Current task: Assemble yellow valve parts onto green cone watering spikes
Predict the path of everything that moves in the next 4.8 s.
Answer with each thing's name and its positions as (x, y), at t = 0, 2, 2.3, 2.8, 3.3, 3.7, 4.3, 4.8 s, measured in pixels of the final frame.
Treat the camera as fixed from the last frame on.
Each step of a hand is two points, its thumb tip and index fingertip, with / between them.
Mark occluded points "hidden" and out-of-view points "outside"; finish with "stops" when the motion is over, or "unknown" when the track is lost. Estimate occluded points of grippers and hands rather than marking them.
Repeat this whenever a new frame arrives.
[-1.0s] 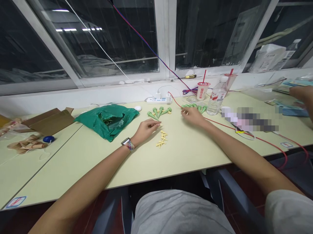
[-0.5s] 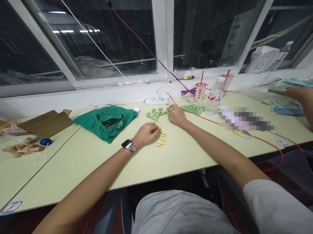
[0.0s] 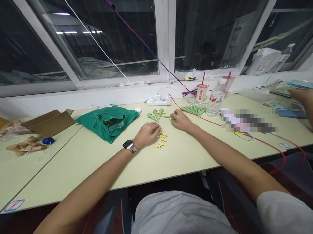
green cone watering spike: (160, 114) (160, 114) (160, 114) (160, 113) (165, 115) (170, 116) (161, 118) (180, 104)
small yellow valve part: (164, 114) (164, 114) (164, 114) hidden hidden hidden (156, 122) (151, 120)
left hand: (160, 128)/(160, 131) (160, 129)/(160, 131) (160, 130)/(160, 132) (158, 129)/(159, 131) (159, 128)/(159, 130) (156, 125)/(158, 124) (157, 122)/(158, 121) (155, 120)/(153, 123)
right hand: (172, 120)/(170, 117) (199, 108)/(202, 104) (199, 108)/(202, 104) (166, 113)/(161, 111) (172, 113)/(170, 113) (173, 117)/(171, 115) (160, 122)/(156, 115) (175, 109)/(171, 102)

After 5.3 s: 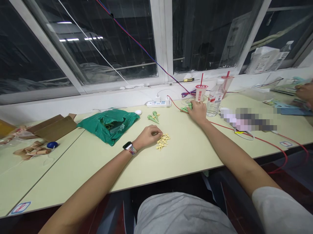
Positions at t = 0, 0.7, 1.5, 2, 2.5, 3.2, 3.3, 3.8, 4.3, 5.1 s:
green cone watering spike: (152, 119) (152, 119) (150, 118) (150, 116) (158, 125) (196, 113) (198, 112) (195, 113) (201, 111) hidden
small yellow valve part: hidden hidden hidden (148, 116) (154, 124) (157, 126) (161, 131) hidden hidden hidden
small yellow valve part: (158, 115) (158, 115) (158, 115) (158, 115) (158, 115) (158, 115) (158, 115) (158, 115) (158, 115) (152, 118)
left hand: (162, 134)/(163, 136) (161, 133)/(163, 135) (161, 133)/(163, 135) (154, 125)/(154, 125) (157, 122)/(154, 123) (159, 126)/(155, 128) (161, 130)/(159, 131) (162, 133)/(162, 134) (162, 133)/(162, 135) (156, 123)/(154, 121)
right hand: (189, 107)/(191, 103) (190, 109)/(192, 106) (151, 119)/(150, 116) (151, 120)/(148, 116) (154, 121)/(153, 117) (193, 106)/(195, 104) (197, 107)/(198, 105) (194, 108)/(196, 106) (181, 110)/(181, 110) (155, 116)/(153, 112)

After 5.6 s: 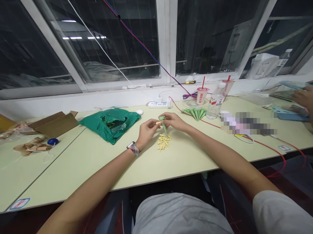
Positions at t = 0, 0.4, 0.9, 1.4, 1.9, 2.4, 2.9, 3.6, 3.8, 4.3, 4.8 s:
green cone watering spike: (164, 125) (168, 126) (199, 111) (199, 113) (200, 113) (203, 114) stops
small yellow valve part: (158, 123) (159, 124) (160, 128) (161, 128) (161, 134) hidden hidden hidden hidden hidden hidden
pile of yellow valve parts: (164, 142) (164, 142) (164, 142) (164, 142) (164, 142) (163, 142) (163, 136) (168, 133) stops
left hand: (162, 124)/(160, 124) (162, 125)/(161, 125) (163, 129)/(161, 129) (163, 129)/(162, 131) (164, 132)/(165, 135) (159, 124)/(161, 127) (155, 121)/(156, 125) (163, 132)/(165, 131) (165, 135)/(167, 133) (162, 131)/(164, 131) (165, 129)/(164, 128)
right hand: (161, 123)/(160, 119) (165, 121)/(164, 117) (198, 109)/(200, 106) (198, 112)/(201, 107) (202, 112)/(202, 108) (162, 139)/(161, 131) (160, 138)/(157, 137) (171, 124)/(168, 126) (170, 125)/(168, 126) (169, 125)/(166, 127) (164, 128)/(164, 130)

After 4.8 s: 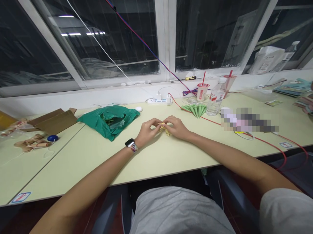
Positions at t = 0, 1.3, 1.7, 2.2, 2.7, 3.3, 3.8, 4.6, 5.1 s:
small yellow valve part: hidden hidden hidden hidden hidden hidden (160, 125) (138, 137) (132, 135)
small yellow valve part: hidden hidden hidden hidden hidden hidden (165, 125) (202, 131) (205, 126)
left hand: (163, 125)/(163, 125) (164, 128)/(163, 126) (161, 122)/(157, 131) (160, 122)/(158, 129) (161, 124)/(160, 125) (160, 122)/(158, 127) (159, 122)/(158, 126) (139, 138)/(139, 136) (133, 136)/(133, 136)
right hand: (162, 124)/(163, 126) (163, 126)/(162, 126) (163, 126)/(162, 128) (164, 125)/(163, 126) (164, 124)/(164, 125) (164, 125)/(165, 126) (166, 125)/(166, 126) (204, 130)/(201, 131) (206, 127)/(204, 127)

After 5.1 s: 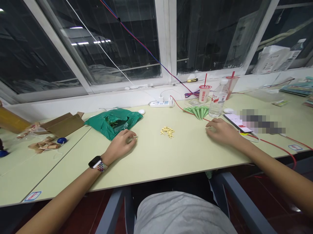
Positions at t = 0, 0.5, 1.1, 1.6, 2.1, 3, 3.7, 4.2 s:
left hand: (136, 138)/(136, 138) (158, 122)/(162, 121) (160, 128)/(164, 128) (163, 129)/(165, 130) (168, 133)/(168, 128) (169, 132)/(166, 136) (168, 130)/(167, 131) (169, 132)/(168, 133)
right hand: (208, 129)/(207, 128) (166, 131)/(169, 131) (171, 135)/(170, 136) (175, 137)/(170, 139) (166, 129)/(167, 130) (168, 130)/(171, 131) (167, 131)/(170, 135) (171, 132)/(172, 135)

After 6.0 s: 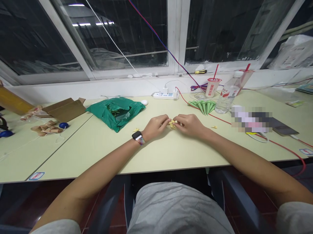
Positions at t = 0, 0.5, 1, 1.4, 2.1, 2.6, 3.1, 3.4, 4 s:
small yellow valve part: (176, 122) (191, 119) (212, 123) (211, 121) (211, 124) stops
small yellow valve part: hidden hidden (168, 119) (153, 114) (137, 127) stops
left hand: (171, 120)/(168, 125) (167, 115)/(163, 122) (169, 118)/(167, 122) (152, 115)/(152, 117) (136, 124)/(135, 127) (151, 124)/(152, 126) (176, 130)/(178, 128) (177, 134)/(176, 132) (173, 133)/(175, 133)
right hand: (174, 123)/(175, 124) (192, 121)/(191, 121) (216, 124)/(215, 124) (214, 119)/(212, 119) (180, 125)/(177, 126) (179, 131)/(172, 128) (179, 132)/(178, 130) (180, 131)/(177, 131) (178, 133)/(178, 133)

